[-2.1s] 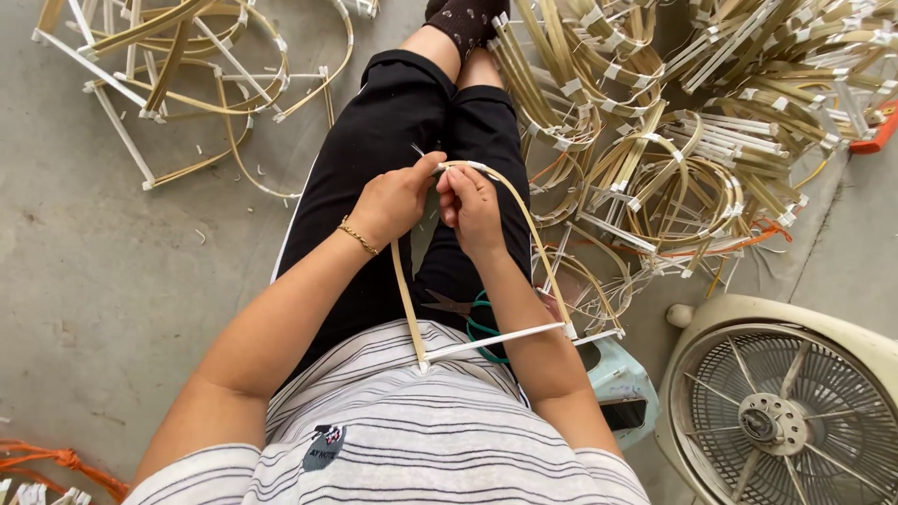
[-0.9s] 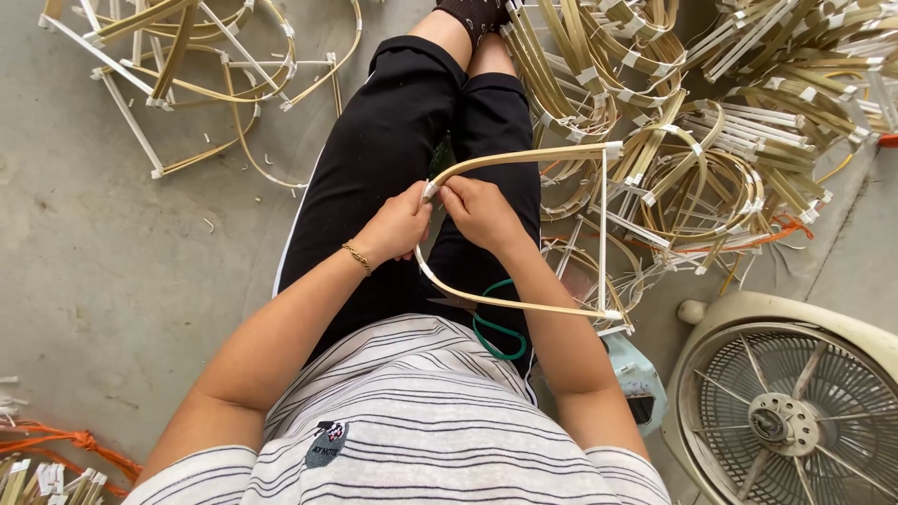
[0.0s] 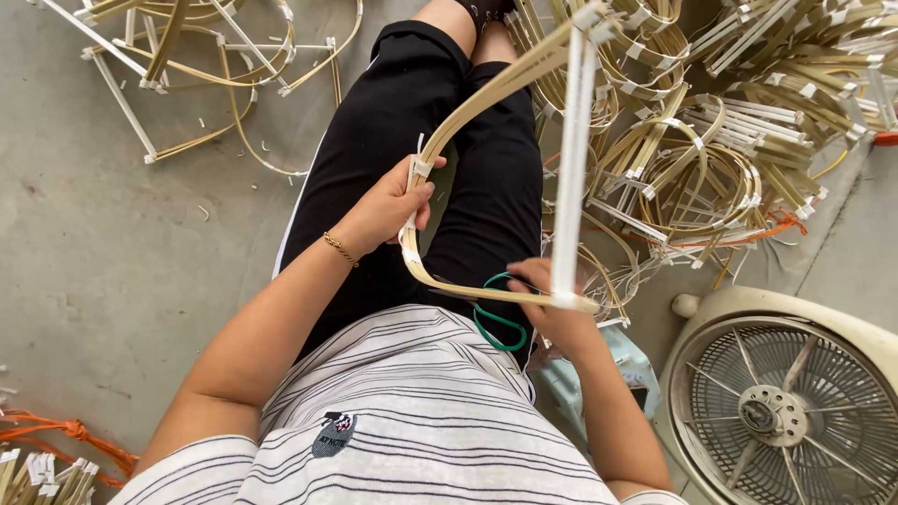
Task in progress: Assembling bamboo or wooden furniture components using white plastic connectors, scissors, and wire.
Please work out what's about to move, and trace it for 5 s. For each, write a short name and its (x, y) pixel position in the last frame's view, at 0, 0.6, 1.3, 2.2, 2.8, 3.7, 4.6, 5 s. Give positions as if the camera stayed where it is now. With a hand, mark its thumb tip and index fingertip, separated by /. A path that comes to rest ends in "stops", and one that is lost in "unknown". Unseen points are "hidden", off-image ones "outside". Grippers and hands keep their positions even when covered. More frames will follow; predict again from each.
U-shaped bamboo frame with white crossbar: (484, 189) (489, 172) (492, 182) (478, 196) (503, 196) (517, 205) (403, 76) (359, 71)
left hand: (429, 185)/(446, 167) (497, 173)/(475, 127) (490, 185)/(477, 160) (490, 205)/(513, 138) (494, 199)/(494, 144) (499, 211)/(511, 167) (351, 96)/(367, 113) (255, 128)/(264, 142)
right hand: (510, 287)/(513, 269) (520, 184)/(549, 158) (522, 196)/(527, 178) (495, 194)/(495, 189) (546, 191)/(537, 188) (475, 260)/(465, 247) (555, 232)/(552, 226) (621, 285)/(620, 283)

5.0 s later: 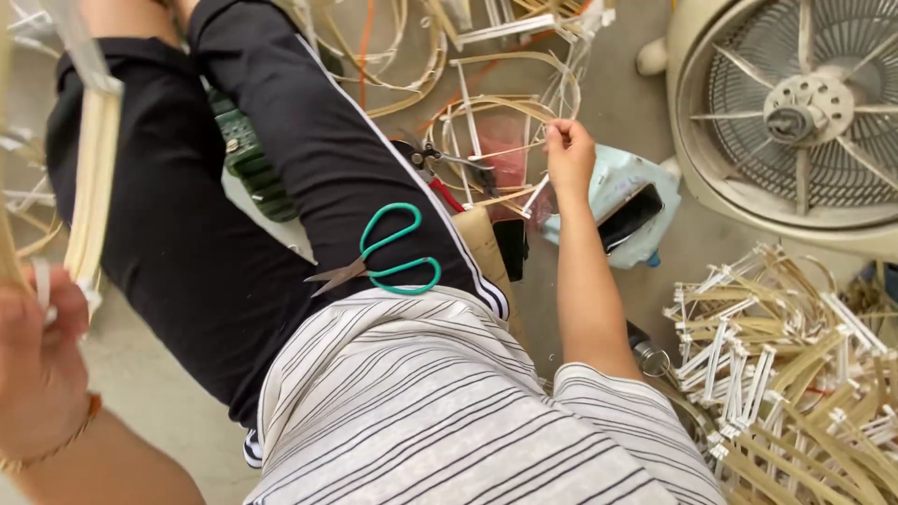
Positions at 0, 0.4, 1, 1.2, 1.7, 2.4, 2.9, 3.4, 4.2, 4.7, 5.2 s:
U-shaped bamboo frame with white crossbar: (63, 182) (136, 192) (165, 190) (165, 216) (193, 216) (281, 278) (265, 283) (227, 301) (215, 312) (250, 310) (244, 305)
long white plastic tie strip: hidden hidden hidden hidden hidden (354, 155) (292, 175) (266, 253) (253, 259) (217, 209) (209, 177)
left hand: (19, 332)/(49, 331) (30, 333)/(67, 328) (70, 295)/(95, 306) (73, 311)/(94, 318) (125, 290)/(137, 297) (211, 315)/(226, 314) (232, 302)/(240, 289) (224, 310)/(203, 258) (218, 316)/(203, 279) (221, 300)/(208, 278) (248, 324)/(188, 285)
right hand: (552, 125)/(551, 123) (533, 180)/(546, 170) (606, 113)/(580, 116) (553, 127)/(558, 127) (554, 136)/(565, 140) (339, 190)/(323, 160) (291, 190)/(271, 178) (283, 307)/(276, 323) (258, 310)/(248, 323) (227, 233)/(232, 234) (258, 229)/(269, 229)

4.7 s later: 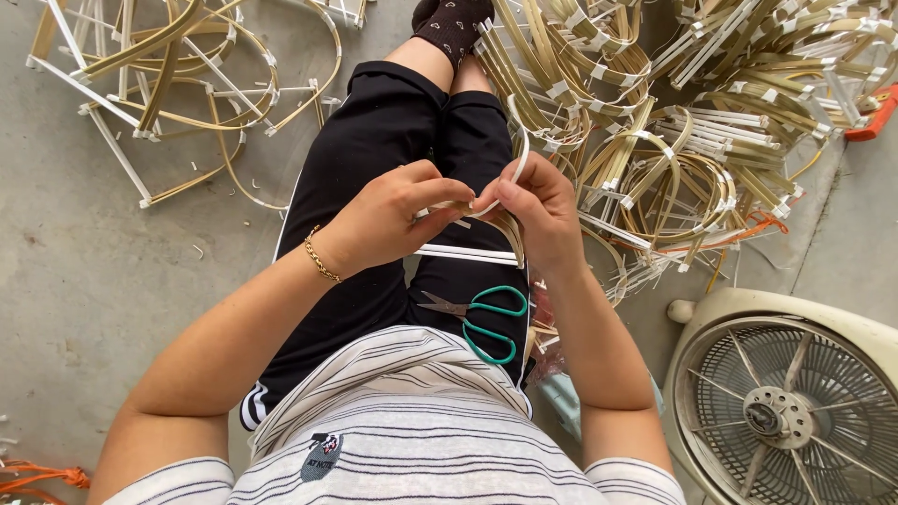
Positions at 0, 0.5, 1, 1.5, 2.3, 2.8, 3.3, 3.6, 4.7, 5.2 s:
U-shaped bamboo frame with white crossbar: (470, 236) (470, 231) (474, 235) (452, 220) (478, 241) (481, 244) (465, 231) (480, 246) (454, 238) (480, 222)
long white plastic tie strip: (516, 168) (455, 149) (454, 159) (463, 179) (503, 169) (545, 158) (453, 266) (502, 203) (518, 232) (535, 155)
left hand: (457, 217)/(469, 199) (454, 244)/(456, 194) (432, 235)/(468, 211) (458, 220)/(463, 211) (459, 256)/(462, 228) (451, 249)/(463, 229) (457, 235)/(460, 217) (458, 257)/(467, 235) (449, 255)/(453, 232) (431, 196)/(462, 176)
right hand: (507, 184)/(504, 186) (451, 199)/(455, 204) (450, 204)/(450, 210) (487, 227)/(476, 229) (472, 160)/(476, 186) (584, 109)/(577, 136) (448, 269)/(453, 269) (488, 184)/(488, 195) (472, 213)/(474, 218) (547, 120)/(538, 133)

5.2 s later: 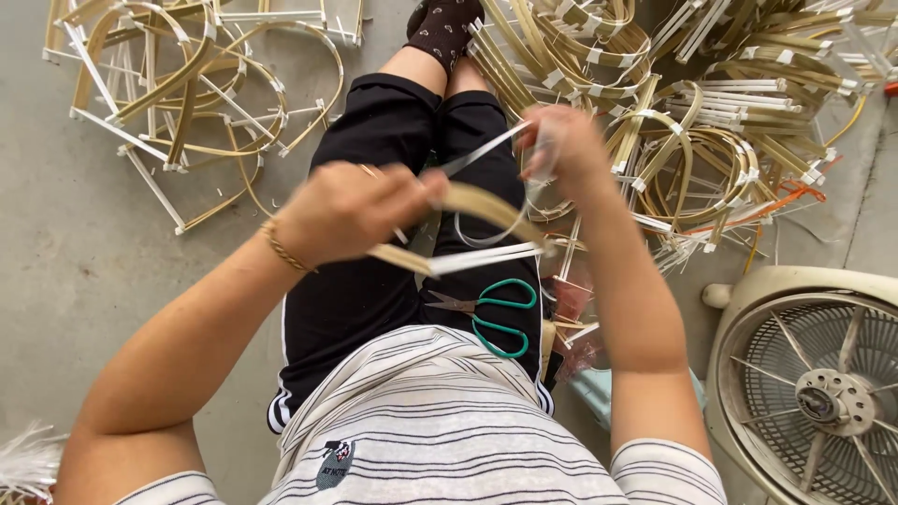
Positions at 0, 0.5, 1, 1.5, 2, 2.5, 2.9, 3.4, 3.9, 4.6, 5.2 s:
U-shaped bamboo frame with white crossbar: (463, 224) (411, 192) (354, 168) (410, 198) (446, 204) (415, 189) (446, 190) (391, 206) (429, 207) (441, 205) (397, 236)
long white plastic tie strip: (526, 147) (469, 174) (490, 190) (520, 155) (560, 186) (544, 181) (547, 164) (510, 207) (503, 177) (486, 171) (479, 201)
left hand: (412, 203)/(439, 180) (388, 192)/(409, 190) (356, 217)/(371, 213) (397, 230)/(412, 225) (401, 222)/(416, 230) (405, 235)/(420, 235) (408, 228)/(420, 234) (397, 223)/(417, 230) (400, 214)/(421, 234) (404, 212)/(428, 235) (399, 244)/(441, 250)
right hand: (534, 111)/(527, 125) (479, 220)/(477, 235) (845, 192)/(832, 204) (423, 210)/(426, 196) (417, 223)/(413, 205) (427, 219)/(418, 203) (428, 239)/(418, 223) (441, 222)/(444, 214) (427, 220)/(435, 208) (430, 216)/(435, 210) (451, 237)/(439, 228)

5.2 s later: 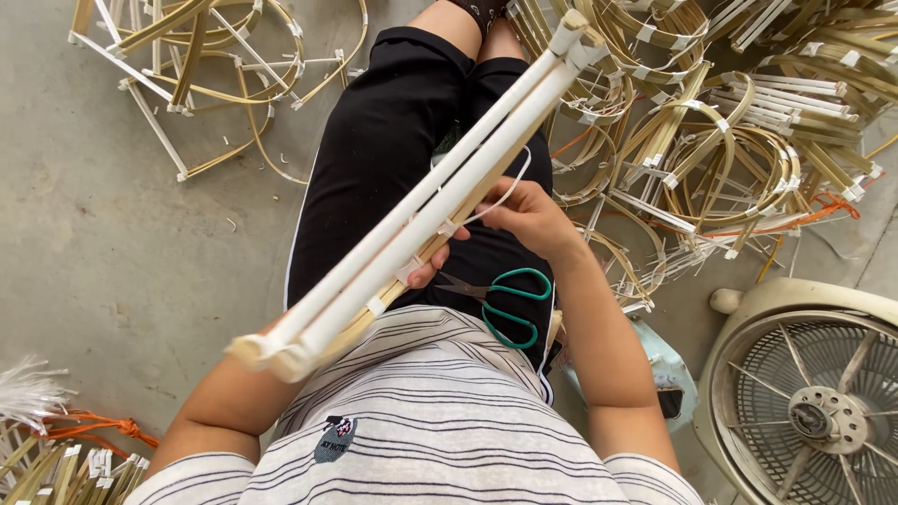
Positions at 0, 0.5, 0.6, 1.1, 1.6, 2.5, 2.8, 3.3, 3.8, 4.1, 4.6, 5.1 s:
U-shaped bamboo frame with white crossbar: (421, 210) (364, 170) (385, 169) (449, 160) (419, 74) (387, 89) (364, 86) (369, 135) (336, 111) (315, 125) (364, 158) (358, 199)
green-handled scissors: (504, 303) (504, 303) (504, 303) (504, 303) (504, 303) (504, 303) (504, 303) (504, 303) (490, 292) (521, 304) (504, 263) (511, 308)
long white plastic tie strip: (512, 182) (525, 158) (553, 175) (529, 162) (447, 151) (396, 309) (433, 300) (445, 267) (542, 181) (505, 205) (533, 225) outside
left hand: (423, 220)/(465, 230) (422, 202)/(444, 224) (421, 197)/(440, 216) (425, 200)/(448, 206) (423, 153)/(432, 163) (423, 138)/(435, 145) (407, 129)/(423, 134) (416, 126)/(430, 144) (436, 122)/(445, 127) (452, 140)/(465, 141) (481, 183)/(481, 189) (466, 159)/(465, 164)
right hand: (478, 218)/(465, 207) (459, 222)/(463, 224) (461, 218)/(467, 217) (441, 221)/(448, 204) (444, 217)/(450, 206) (423, 224)/(411, 206) (417, 283)/(420, 278) (447, 326)/(457, 336) (487, 322)/(491, 283) (531, 329)/(530, 278) (472, 276)/(512, 230) (489, 315)/(498, 262)

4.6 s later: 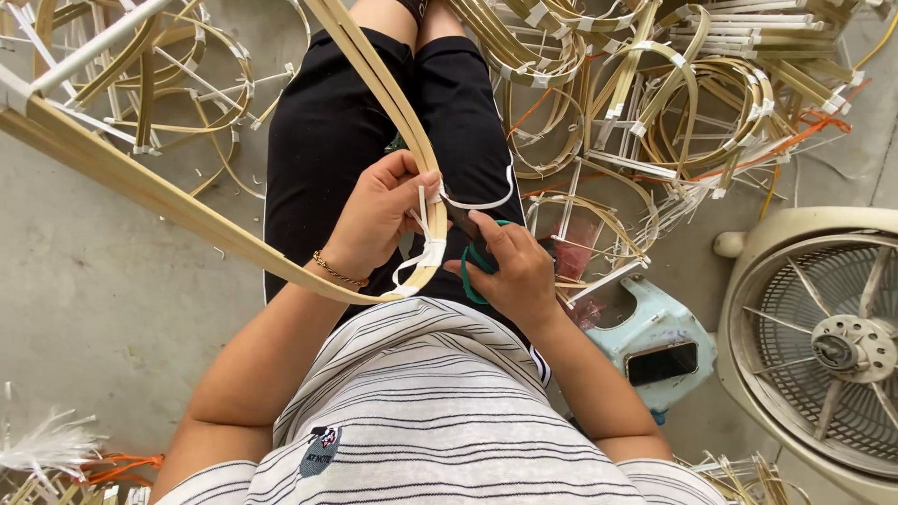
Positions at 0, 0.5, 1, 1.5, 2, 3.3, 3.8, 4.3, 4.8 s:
U-shaped bamboo frame with white crossbar: (309, 168) (315, 210) (444, 281) (434, 260) (436, 221) (427, 206) (406, 210) (471, 191) (405, 164)
green-handled scissors: (474, 245) (490, 290) (448, 263) (473, 277) (483, 238) (486, 262) stops
long white plastic tie strip: (488, 202) outside outside outside outside outside outside hidden hidden
left hand: (431, 171)/(434, 177) (413, 150)/(415, 155) (440, 155)/(436, 149) (439, 155)/(438, 147) (435, 163)/(438, 161) (339, 167)/(333, 139) (332, 156)/(338, 143) (346, 198)/(346, 167) (295, 171)/(306, 161)
right hand: (446, 265)/(474, 211) (469, 300)/(469, 246) (457, 281)/(446, 240) (473, 284)/(469, 262) (468, 245)/(480, 206) (512, 203)/(496, 176) (481, 271)/(485, 211) (554, 210)/(569, 192) (544, 188)/(553, 149)

